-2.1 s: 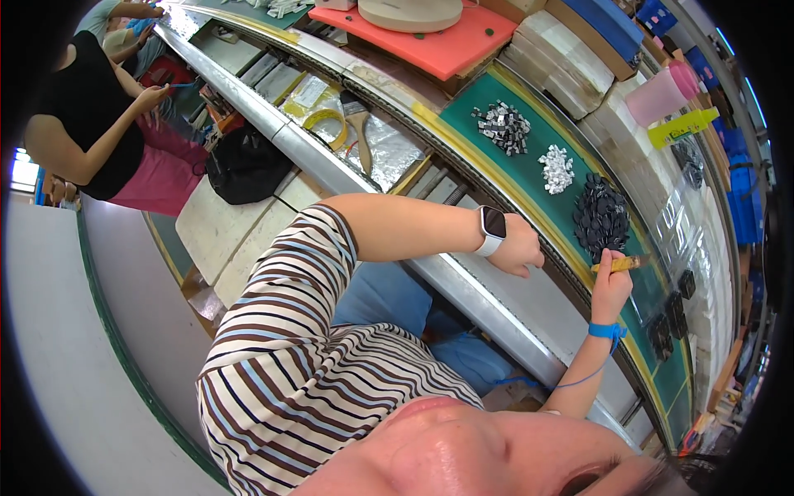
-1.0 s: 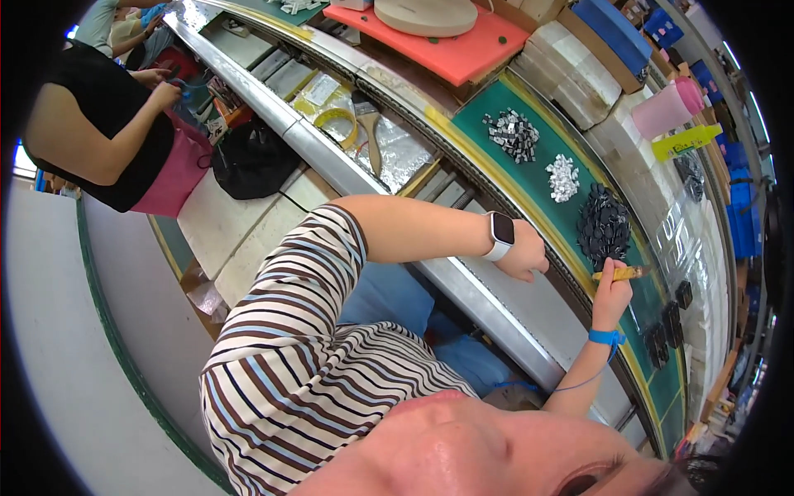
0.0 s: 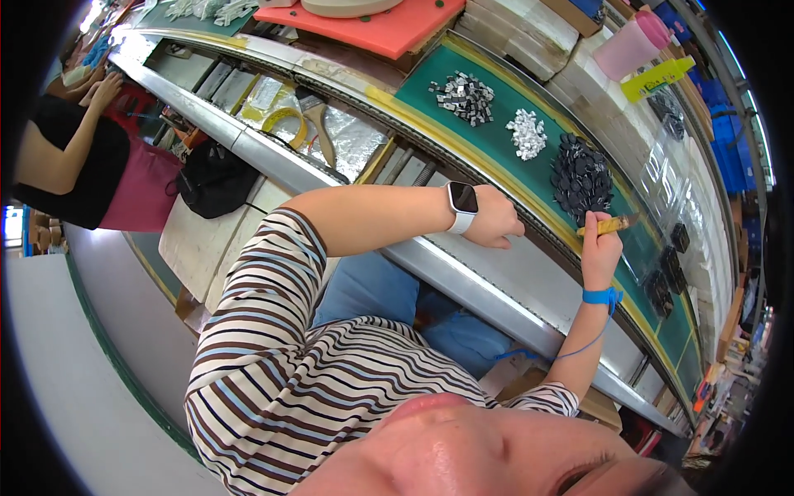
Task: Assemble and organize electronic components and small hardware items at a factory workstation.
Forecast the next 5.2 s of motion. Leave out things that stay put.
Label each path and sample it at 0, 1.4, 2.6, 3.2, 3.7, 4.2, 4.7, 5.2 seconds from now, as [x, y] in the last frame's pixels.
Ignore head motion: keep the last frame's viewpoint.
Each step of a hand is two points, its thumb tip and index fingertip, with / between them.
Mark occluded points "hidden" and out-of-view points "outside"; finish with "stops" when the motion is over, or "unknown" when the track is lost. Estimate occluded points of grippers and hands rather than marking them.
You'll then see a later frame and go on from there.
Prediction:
yellow tape-wrapped blade: [607, 226] [601, 203] [582, 220] [548, 224] [557, 217] [546, 205] [521, 193] [517, 194]
left hand: [504, 248]/[510, 235] [505, 252]/[529, 250] [508, 240]/[524, 226] [507, 236]/[509, 227] [503, 245]/[503, 233] [504, 246]/[505, 233] [511, 248]/[519, 234] [504, 246]/[519, 233]
right hand: [593, 215]/[591, 220] [580, 205]/[581, 211] [548, 218]/[550, 215] [521, 237]/[523, 224] [528, 233]/[525, 229] [523, 237]/[528, 227] stops

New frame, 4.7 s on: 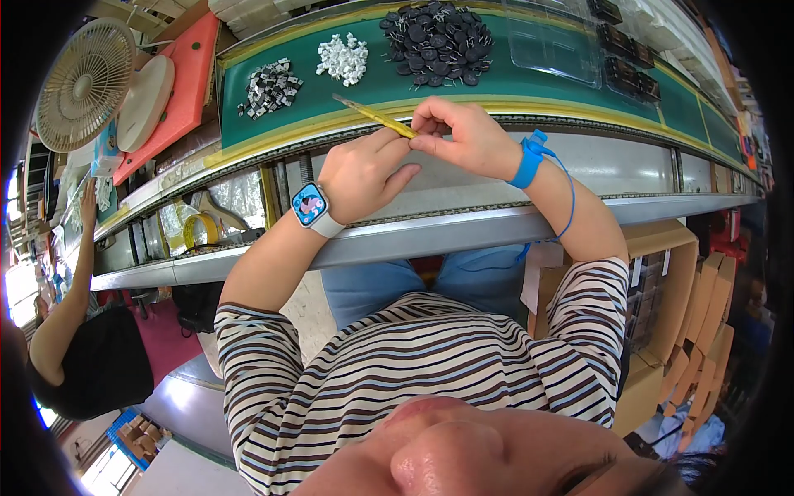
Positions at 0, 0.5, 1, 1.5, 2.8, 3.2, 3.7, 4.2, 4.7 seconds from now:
yellow tape-wrapped blade: [376, 117] [380, 118] [374, 114] [377, 101] [383, 85] stops
left hand: [414, 171]/[409, 152] [410, 173]/[412, 149] [403, 158]/[407, 114] [414, 156]/[411, 110] [422, 158]/[427, 115] unknown
right hand: [417, 143]/[421, 131] [419, 143]/[419, 131] [429, 133]/[412, 111] [433, 128]/[415, 100] [435, 118]/[423, 92] stops

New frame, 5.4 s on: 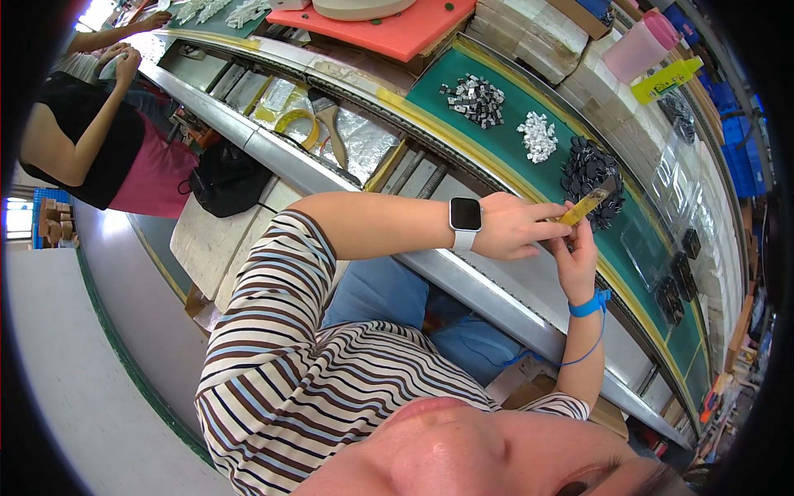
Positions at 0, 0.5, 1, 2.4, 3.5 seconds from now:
yellow tape-wrapped blade: [586, 205] [585, 203] [583, 203] [588, 200] [602, 213]
left hand: [532, 253]/[567, 233] [531, 254]/[567, 234] [531, 254]/[567, 234] [534, 250]/[570, 231] [555, 244]/[583, 228]
right hand: [553, 234]/[565, 204] [552, 234]/[565, 206] [552, 234]/[563, 205] [557, 229]/[566, 202] [565, 218]/[586, 195]

